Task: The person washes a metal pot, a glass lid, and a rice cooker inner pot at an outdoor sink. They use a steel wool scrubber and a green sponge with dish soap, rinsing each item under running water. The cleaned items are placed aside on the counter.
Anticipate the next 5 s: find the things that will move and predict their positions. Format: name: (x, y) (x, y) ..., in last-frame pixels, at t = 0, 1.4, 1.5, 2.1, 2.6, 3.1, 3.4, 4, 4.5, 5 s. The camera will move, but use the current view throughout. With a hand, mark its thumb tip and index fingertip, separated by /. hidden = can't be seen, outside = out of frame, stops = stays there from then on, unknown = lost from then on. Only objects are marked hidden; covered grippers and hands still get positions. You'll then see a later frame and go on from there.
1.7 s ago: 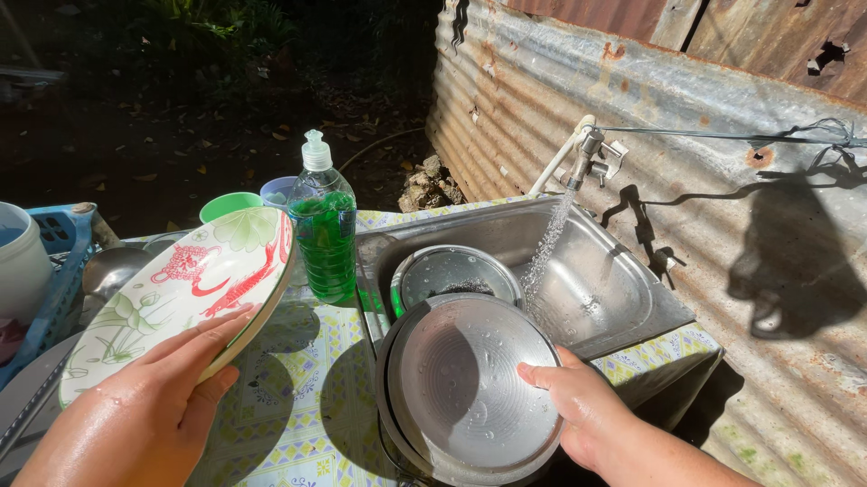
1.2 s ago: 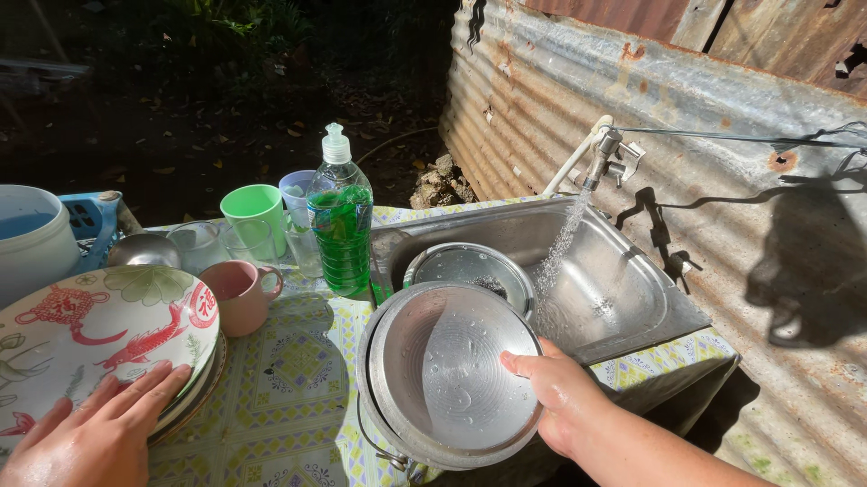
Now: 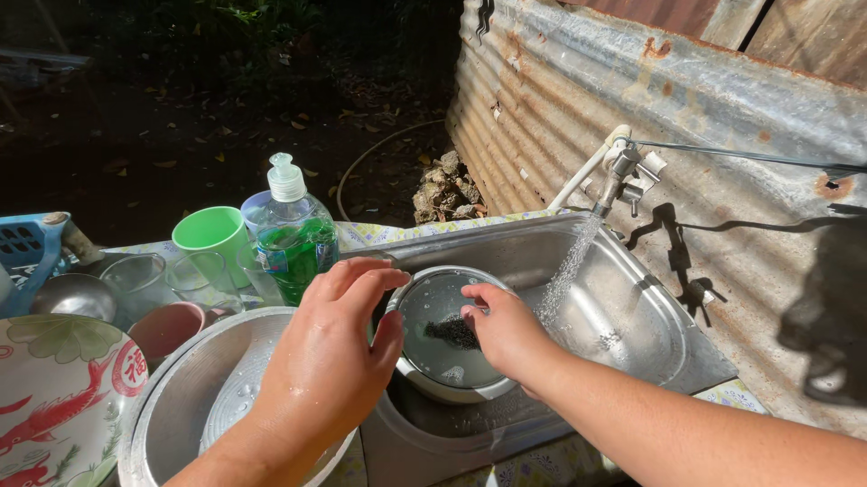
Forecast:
glass lid with black knob: (447, 329) (515, 312) (521, 309) (518, 306) (524, 307) (527, 306) (533, 311) (513, 271) (486, 307) (464, 316)
rice cooker inner pot: (451, 341) (512, 325) (518, 322) (517, 323) (519, 325) (521, 329) (534, 337) (548, 281) (530, 299) (537, 294)
steel wool scrubber: (452, 331) (452, 331) (452, 331) (536, 282) (604, 264) (613, 240) (595, 233) (578, 229) (537, 297) (567, 254)
left hand: (388, 326)/(393, 288) (497, 362)/(448, 303) (498, 353)/(454, 298) (471, 321)/(456, 297) (487, 327)/(460, 288) (485, 324)/(441, 311) (491, 333)/(475, 357) (506, 263)/(536, 279) (436, 297)/(474, 308) (401, 420)/(389, 402)
right hand: (464, 313)/(463, 294) (543, 270)/(542, 258) (535, 292)/(534, 270) (535, 334)/(531, 308) (579, 295)/(590, 297) (568, 267)/(563, 270) (546, 273)/(543, 269) (544, 291)/(553, 272) (517, 360)/(519, 333) (534, 308)/(544, 294)

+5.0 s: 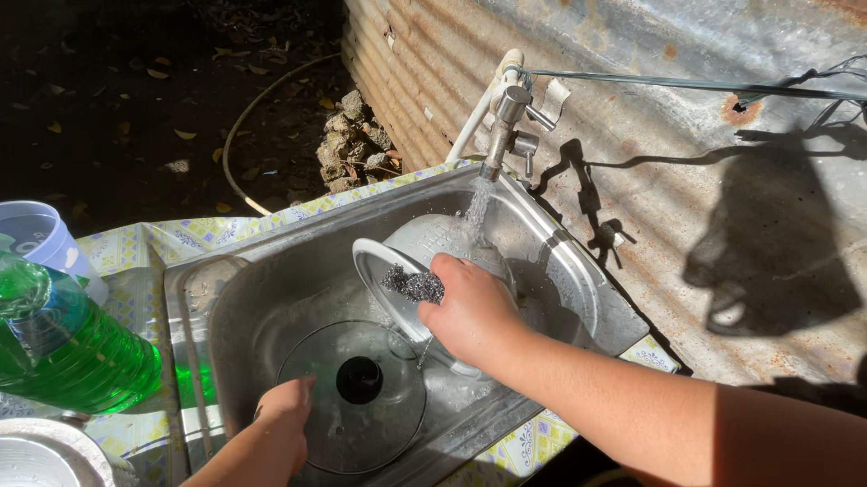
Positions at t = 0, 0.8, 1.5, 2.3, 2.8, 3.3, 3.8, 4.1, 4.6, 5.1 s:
rice cooker inner pot: (433, 281) (470, 303) (440, 281) (489, 269) (497, 282) (503, 303) (506, 294) (477, 269) (495, 264) (517, 278)
steel wool scrubber: (415, 285) (538, 278) (545, 278) (440, 311) (480, 256) (417, 306) (453, 254) (454, 279) (456, 324) (453, 272)
left hand: (310, 431)/(297, 409) (470, 247)/(471, 242) (375, 304)/(365, 272) (415, 282)/(401, 241) (419, 301)/(403, 256) (415, 314)/(408, 261) (414, 304)/(407, 260) (392, 283)/(380, 239) (409, 279)/(394, 235) (429, 295)/(417, 245)
right hand: (427, 305)/(438, 284) (527, 261)/(521, 263) (534, 254)/(523, 259) (457, 333)/(445, 302) (488, 263)/(495, 256) (434, 312)/(421, 307) (484, 264)/(478, 268) (510, 296)/(504, 288) (415, 302)/(426, 305) (468, 250)/(472, 252)

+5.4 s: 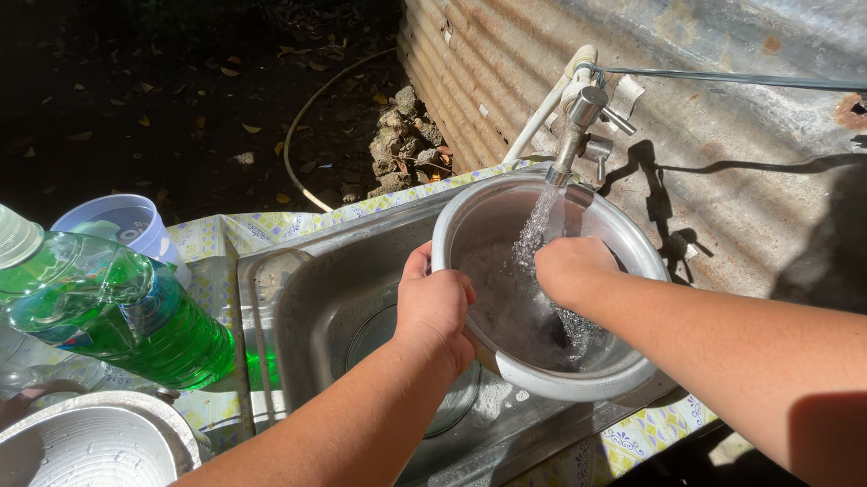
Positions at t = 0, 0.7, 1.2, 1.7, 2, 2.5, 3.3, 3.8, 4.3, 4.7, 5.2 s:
rice cooker inner pot: (550, 287) (537, 300) (490, 291) (484, 310) (504, 302) (477, 289) (509, 260) (490, 288) (468, 322) (421, 445) outside
steel wool scrubber: (570, 329) (490, 345) (556, 284) (549, 302) (545, 313) (538, 331) stops
metal faucet handle: (600, 111) (600, 111) (600, 111) (600, 111) (600, 111) (600, 111) (615, 116) (603, 119) (607, 144) stops
left hand: (466, 290)/(452, 241) (456, 277)/(447, 262) (425, 281)/(415, 243) (416, 302)/(408, 263) (427, 304)/(419, 262) (465, 270)/(488, 218) (502, 271)/(545, 253) (467, 282)/(514, 240) (377, 335)/(355, 272) outside/(217, 400) outside
right hand: (559, 281)/(559, 281) (455, 320)/(438, 332) (549, 262)/(540, 243) (512, 233)/(506, 229) (518, 225)/(506, 216) (547, 210)/(550, 209) (641, 138)/(590, 96) (602, 162)/(572, 102) (519, 228)/(520, 195) (367, 377)/(360, 361) outside/(329, 442)

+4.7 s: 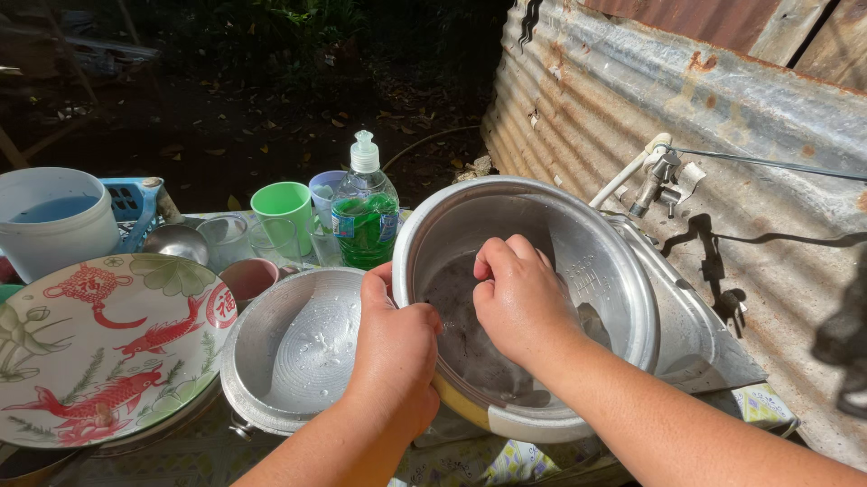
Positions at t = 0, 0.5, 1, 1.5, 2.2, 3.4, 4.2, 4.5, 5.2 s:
rice cooker inner pot: (526, 307) (517, 365) outside outside outside outside outside outside (409, 413)
round green sponge: (7, 292) (7, 292) (7, 292) (7, 292) hidden (78, 290) outside outside outside
left hand: (436, 312)/(410, 266) (392, 356)/(367, 320) outside outside outside outside outside outside (250, 370)/(255, 358)
right hand: (486, 283)/(484, 273) (491, 339)/(474, 293) (423, 418)/(394, 367) outside outside (44, 283)/(48, 281) outside outside (363, 443)/(331, 404)

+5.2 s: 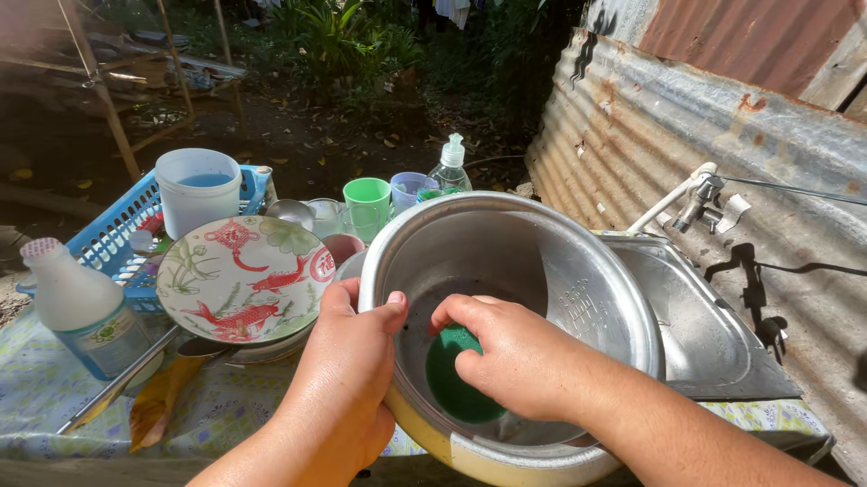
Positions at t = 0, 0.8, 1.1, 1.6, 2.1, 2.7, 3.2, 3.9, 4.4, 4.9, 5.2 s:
rice cooker inner pot: (509, 335) (525, 294) (422, 307) (380, 285) (500, 235) (625, 287) (613, 268) (388, 259) (373, 285) (396, 291) (464, 284)
round green sponge: (463, 375) (388, 278) stops
green dish soap bottle: (448, 173) (448, 173) (448, 173) (467, 183) (648, 118) (830, 125) (773, 155) (479, 162) (432, 173) (442, 180) (442, 180)
left hand: (394, 284)/(385, 284) (410, 277)/(391, 278) (292, 300)/(277, 297) (267, 291)/(239, 275) (428, 221)/(404, 200) (550, 259)/(529, 231) (534, 243)/(507, 220) (288, 267)/(276, 246) (262, 298)/(240, 263) (293, 304)/(273, 270) (375, 279)/(349, 252)
right hand: (467, 358)/(437, 330) (507, 166)/(494, 157) (426, 210)/(431, 165) (449, 214)/(459, 190) (637, 146)/(590, 121) (733, 196)/(708, 198) (747, 183)/(708, 149) (458, 204)/(470, 169) (441, 199)/(433, 201) (453, 204)/(455, 189) (513, 176)/(506, 164)

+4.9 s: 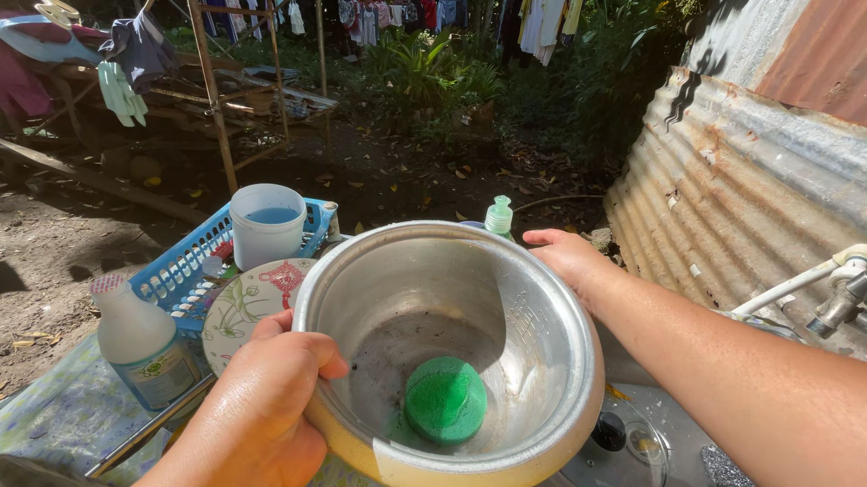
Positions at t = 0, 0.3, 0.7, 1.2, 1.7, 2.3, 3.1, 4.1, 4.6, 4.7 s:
rice cooker inner pot: (447, 354) (523, 358) (696, 407) outside (823, 442) (845, 467) (845, 375) outside outside outside
round green sponge: (446, 399) (446, 399) (446, 399) outside outside (841, 457) outside hidden hidden hidden
left hand: (340, 359)/(330, 315) (426, 344)/(404, 304) (598, 354)/(572, 309) (716, 412)/(693, 349) (718, 382)/(713, 318) (711, 381)/(705, 325) (727, 310)/(723, 248) (764, 372)/(762, 303) (814, 460)/(832, 392) (794, 447)/(805, 391)
right hand: (521, 257)/(525, 239) (591, 240)/(584, 225) (668, 414)/(660, 350) (785, 457)/(792, 451) outside (734, 475)/(725, 465) (816, 380)/(810, 369) (742, 460)/(738, 455) (781, 453)/(766, 435) outside

